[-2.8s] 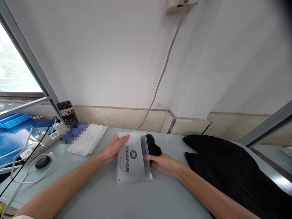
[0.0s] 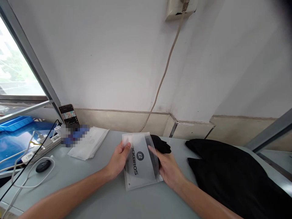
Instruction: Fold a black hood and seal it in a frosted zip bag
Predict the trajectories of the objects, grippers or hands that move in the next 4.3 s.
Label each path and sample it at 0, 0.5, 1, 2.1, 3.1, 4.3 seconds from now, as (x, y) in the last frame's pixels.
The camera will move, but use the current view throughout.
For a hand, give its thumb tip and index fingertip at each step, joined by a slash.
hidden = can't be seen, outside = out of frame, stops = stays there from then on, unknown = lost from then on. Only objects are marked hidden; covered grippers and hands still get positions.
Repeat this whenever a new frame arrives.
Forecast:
frosted ROCKBROS zip bag: (141, 161) (140, 162) hidden (144, 170) (134, 168) (145, 160)
folded black hood: (153, 153) (150, 153) (149, 154) (148, 165) (140, 165) (146, 161)
right hand: (148, 146)/(147, 141) (146, 150)/(145, 148) (145, 155)/(144, 150) (144, 154)/(145, 153) (139, 167)/(135, 158) (144, 152)/(140, 149)

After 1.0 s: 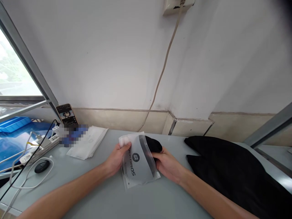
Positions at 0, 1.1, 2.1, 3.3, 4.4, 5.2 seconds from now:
frosted ROCKBROS zip bag: hidden (143, 168) (133, 167) (144, 158) (132, 150) (136, 158)
folded black hood: (148, 153) (147, 163) (139, 164) (145, 159) (133, 151) (136, 159)
right hand: (144, 153)/(142, 149) (143, 152)/(144, 151) (138, 166)/(134, 157) (143, 150)/(139, 148) (145, 145)/(140, 143) (142, 153)/(137, 143)

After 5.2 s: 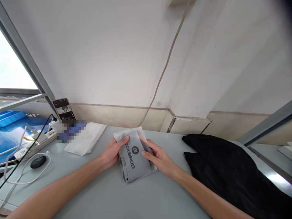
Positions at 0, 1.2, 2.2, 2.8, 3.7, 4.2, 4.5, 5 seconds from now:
frosted ROCKBROS zip bag: (135, 155) (140, 148) (150, 177) (146, 175) (146, 176) (146, 182) (145, 183) (141, 181)
folded black hood: (136, 156) (141, 149) (150, 178) (146, 177) (146, 178) (146, 183) (145, 184) (141, 182)
left hand: (131, 136)/(131, 139) (127, 140)/(122, 124) (134, 162)/(121, 158) (138, 158)/(138, 155) (138, 153)/(133, 157) (144, 155)/(136, 161) (143, 154)/(139, 160) (143, 150)/(136, 158)
right hand: (142, 150)/(136, 139) (155, 135)/(151, 138) (147, 147)/(153, 155) (147, 154)/(152, 154) (151, 146)/(156, 151) (150, 150)/(154, 154) (147, 154)/(149, 156) (148, 148)/(151, 154)

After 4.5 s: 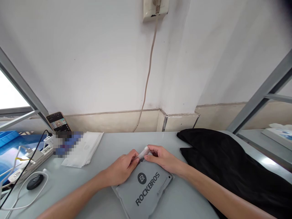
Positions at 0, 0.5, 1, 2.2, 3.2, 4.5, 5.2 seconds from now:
frosted ROCKBROS zip bag: (144, 186) (140, 184) (144, 194) (130, 163) (112, 154) (109, 154) (104, 151)
folded black hood: (145, 187) (140, 186) (143, 195) (128, 164) (110, 155) (107, 155) (102, 153)
left hand: (140, 157)/(137, 163) (139, 153)/(134, 162) (140, 156)/(135, 165) (129, 152)/(129, 157) (122, 147)/(122, 136) (120, 148)/(120, 136) (113, 140)/(114, 135)
right hand: (143, 156)/(146, 158) (143, 150)/(147, 156) (143, 153)/(148, 159) (148, 164)/(154, 168) (147, 157)/(152, 165) stops

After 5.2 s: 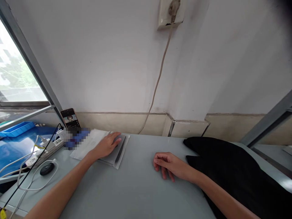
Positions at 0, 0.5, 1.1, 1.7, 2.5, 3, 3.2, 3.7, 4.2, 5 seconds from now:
empty frosted zip bag: (89, 144) (91, 145) (110, 149) (135, 169) (136, 168) (137, 165) (138, 164) (138, 156) (142, 156) (115, 143)
left hand: (120, 139)/(120, 134) (101, 139)/(99, 139) (119, 139)/(115, 144) (147, 158)/(143, 163) (146, 158)/(143, 162) (143, 154)/(140, 159) (140, 151)/(138, 156) (135, 142)/(134, 139) (138, 146)/(138, 145) (108, 133)/(108, 127)
right hand: (152, 159)/(156, 167) (152, 160)/(157, 167) (152, 160)/(157, 167) (151, 156)/(153, 167) (148, 155)/(151, 156) (153, 155)/(147, 157) (153, 159)/(147, 151) (147, 167)/(150, 142) (145, 172)/(145, 141) (148, 158)/(143, 152)

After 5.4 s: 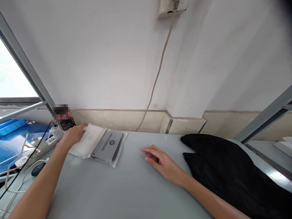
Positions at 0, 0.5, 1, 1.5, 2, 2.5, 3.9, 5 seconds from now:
empty frosted zip bag: (99, 142) (85, 142) stops
loose black hood: (224, 168) (224, 168) (224, 168) (254, 192) hidden (172, 175) (159, 188) (157, 171)
right hand: (145, 158)/(141, 154) (192, 135)/(190, 135) (197, 139)/(196, 139) (203, 139)/(202, 142) (167, 139)/(168, 141) (161, 136)/(162, 138) (165, 151)/(172, 154) (171, 159)/(169, 142)

